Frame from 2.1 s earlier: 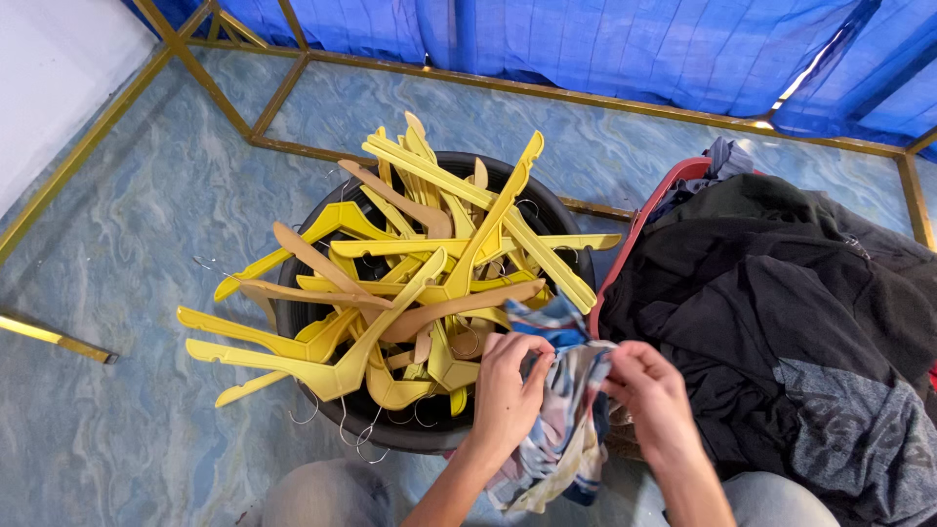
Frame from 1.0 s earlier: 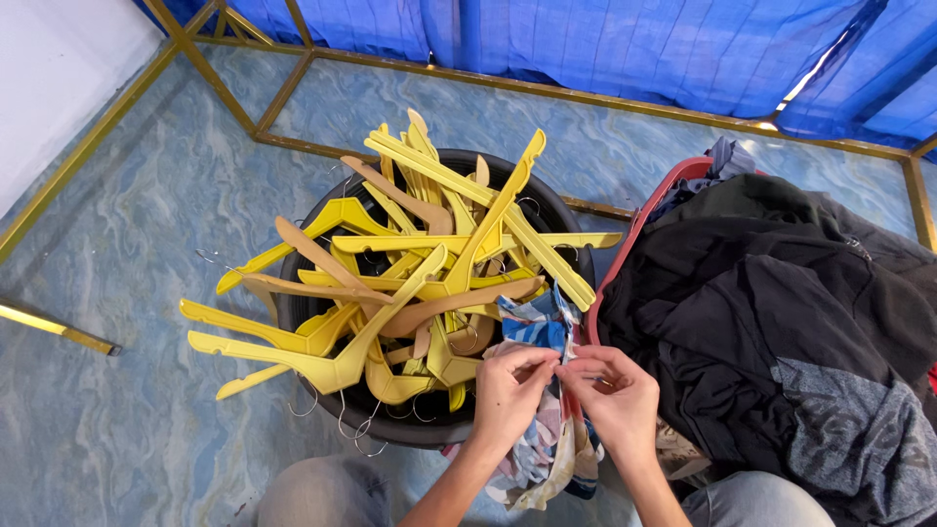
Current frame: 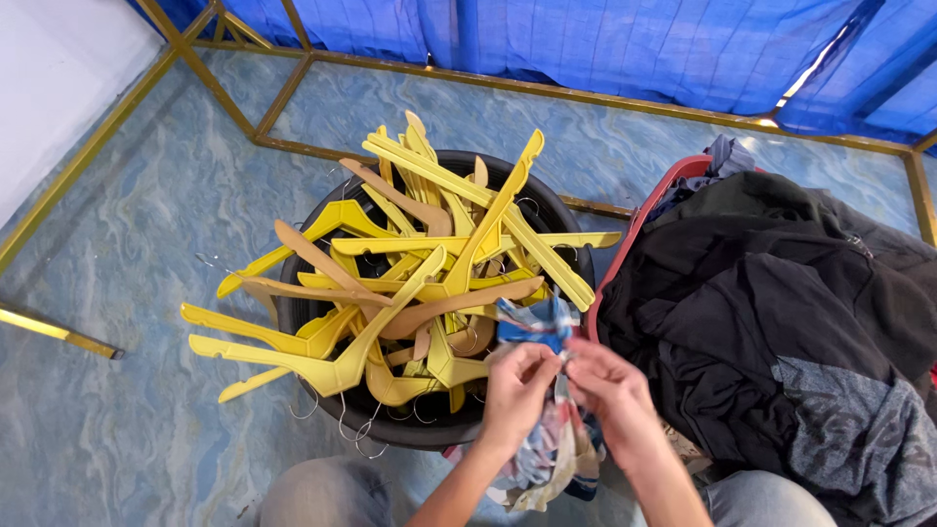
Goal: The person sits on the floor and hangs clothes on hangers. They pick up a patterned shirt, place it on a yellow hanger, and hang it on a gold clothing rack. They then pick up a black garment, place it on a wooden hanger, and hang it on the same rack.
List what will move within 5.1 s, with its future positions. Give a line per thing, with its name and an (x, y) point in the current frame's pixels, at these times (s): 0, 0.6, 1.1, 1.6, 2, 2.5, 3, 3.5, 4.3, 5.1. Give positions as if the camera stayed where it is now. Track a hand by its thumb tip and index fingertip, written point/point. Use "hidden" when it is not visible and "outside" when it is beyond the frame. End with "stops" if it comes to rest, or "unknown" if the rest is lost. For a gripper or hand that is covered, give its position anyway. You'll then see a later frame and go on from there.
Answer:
blue, red and white plaid shirt: (558, 410) (564, 406) (570, 394) (552, 386) (566, 391) (555, 388) (541, 366) (542, 361) (543, 364) (547, 370)
left hand: (558, 361)/(558, 361) (556, 371)/(557, 361) (550, 364)/(547, 364) (505, 337)/(502, 339) (557, 362)/(548, 358) (541, 366)/(551, 369) (556, 392)/(552, 386) (560, 380)/(550, 384) (566, 403)/(565, 387) (550, 392)/(542, 383)
right hand: (572, 368)/(567, 344) (593, 361)/(589, 358) (614, 335)/(607, 326) (604, 348)/(603, 351) (603, 331)/(594, 342) (591, 402)/(604, 399) (586, 402)/(574, 384) (559, 409)/(559, 397) (579, 392)/(580, 381) (584, 388)/(577, 390)

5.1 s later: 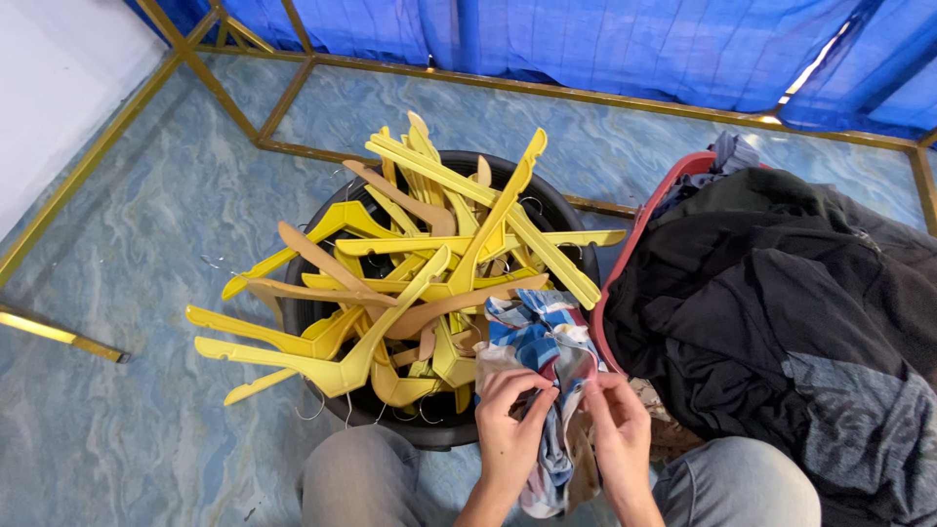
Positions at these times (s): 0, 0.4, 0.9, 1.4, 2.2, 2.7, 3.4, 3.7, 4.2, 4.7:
right hand: (589, 386)/(581, 389) (572, 393)/(567, 389) (564, 400)/(561, 390) stops

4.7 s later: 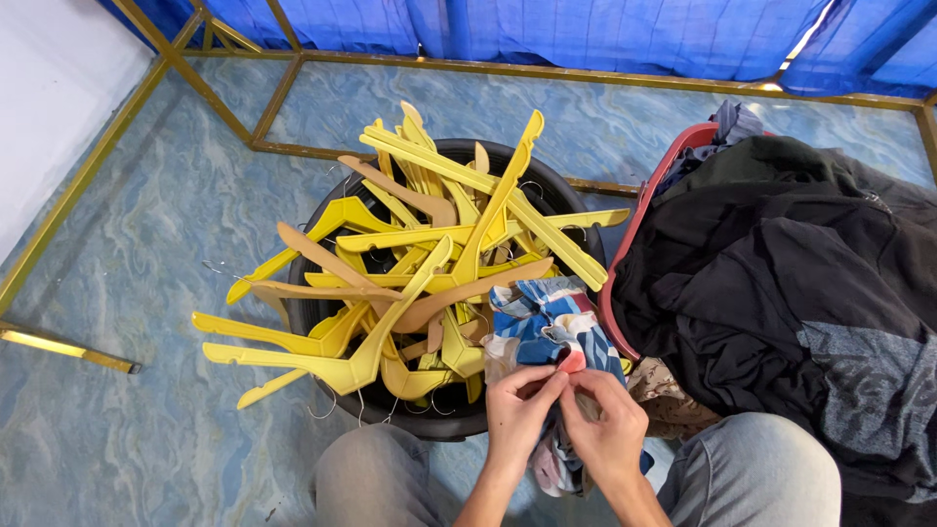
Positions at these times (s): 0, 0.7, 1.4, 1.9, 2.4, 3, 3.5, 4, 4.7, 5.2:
left hand: (560, 377)/(560, 370) (559, 376)/(557, 370) (563, 386)/(564, 377) (555, 367)/(556, 359) (545, 384)/(556, 373) (535, 375)/(525, 367) (565, 398)/(557, 388) (567, 399)/(560, 391) (567, 399)/(557, 387) (556, 391)/(555, 376)
right hand: (565, 385)/(572, 377) (567, 385)/(573, 375) (584, 384)/(577, 386) (567, 395)/(570, 387) (598, 362)/(582, 349) (560, 386)/(605, 374) (589, 419)/(592, 418) (598, 393)/(607, 398) (613, 383)/(610, 376) (575, 408)/(574, 380)

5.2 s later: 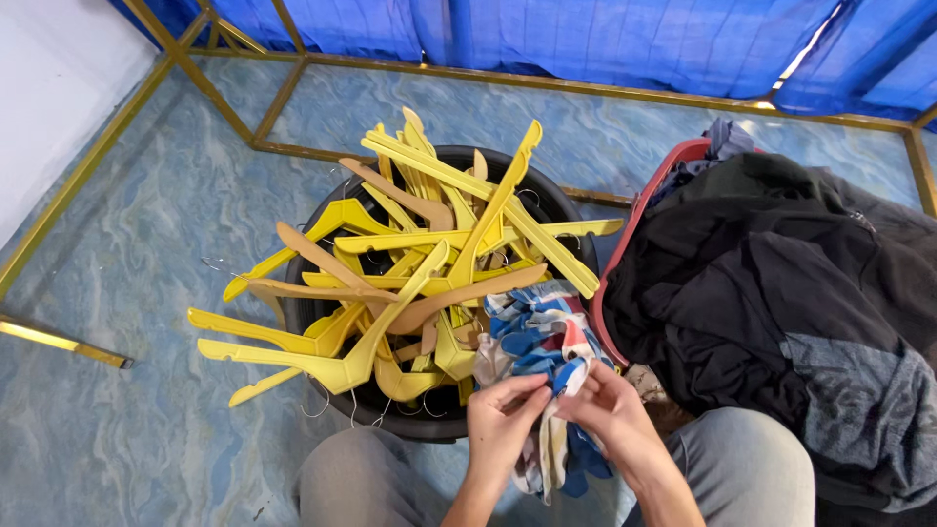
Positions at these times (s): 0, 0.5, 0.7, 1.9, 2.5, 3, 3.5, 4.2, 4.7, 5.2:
left hand: (548, 393)/(548, 378) (550, 396)/(549, 385) (552, 396)/(548, 386) (546, 394)/(546, 381) (536, 378)/(534, 377) (530, 383)/(530, 380) (532, 382)/(537, 378) (543, 390)/(548, 381) (534, 386)/(535, 380) (536, 385)/(545, 383)
right hand: (567, 409)/(566, 382) (567, 395)/(568, 396) (566, 393)/(566, 394) (564, 394)/(562, 384) (545, 391)/(563, 373) (543, 393)/(547, 369) (552, 391)/(547, 371) (556, 385)/(554, 366) (554, 388)/(552, 373) (553, 385)/(549, 372)

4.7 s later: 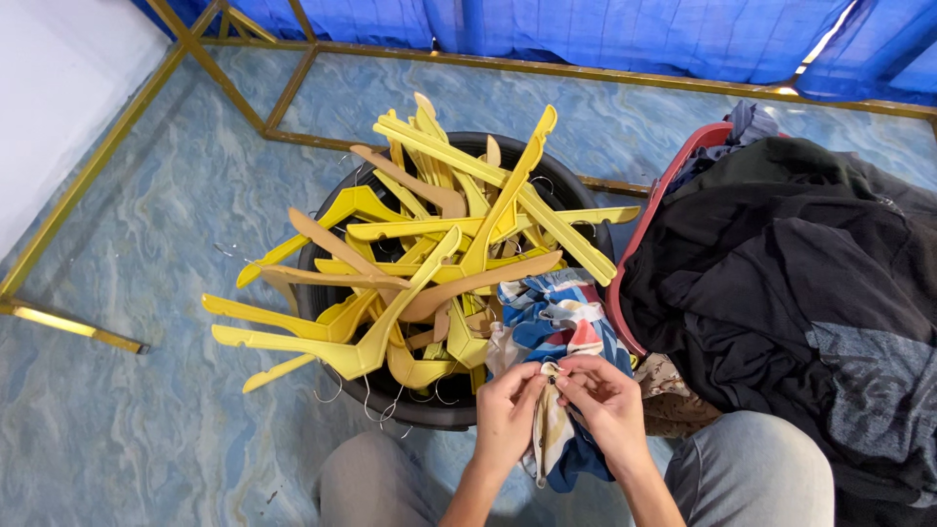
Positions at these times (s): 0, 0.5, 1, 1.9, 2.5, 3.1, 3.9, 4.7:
left hand: (540, 378)/(542, 373) (543, 377)/(552, 375) (533, 375)/(537, 369) (521, 366)/(531, 367) (537, 383)/(537, 375) (551, 400)/(551, 382) (550, 383)/(538, 365) (524, 361)/(507, 351)
right hand: (561, 380)/(559, 366) (560, 378)/(557, 365) (550, 380)/(552, 372) (538, 395)/(538, 381) (557, 378)/(550, 378) (571, 390)/(564, 384) (584, 340)/(595, 299) (623, 319)/(617, 311)

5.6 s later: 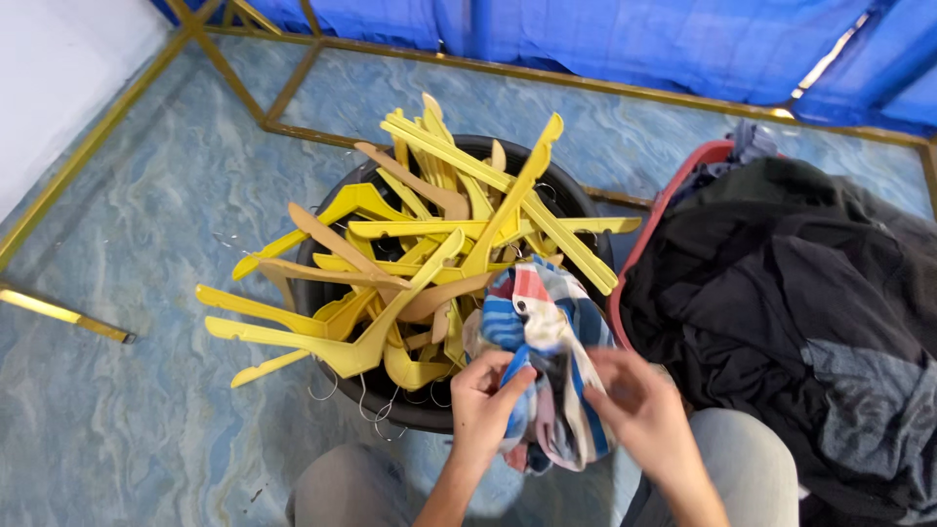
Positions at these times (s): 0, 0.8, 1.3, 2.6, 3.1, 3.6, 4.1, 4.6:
left hand: (535, 370)/(527, 365) (560, 390)/(549, 378) (552, 378)/(549, 371) (555, 383)/(549, 381) (553, 382)/(546, 379) (552, 382)/(547, 376) (549, 379)/(551, 372) (541, 372)/(544, 370)
right hand: (588, 391)/(588, 356) (577, 387)/(567, 375) (586, 377)/(583, 371) (568, 375)/(570, 375) (563, 384)/(562, 382) (573, 380)/(563, 376) (566, 384)/(566, 378) (553, 386)/(558, 380)

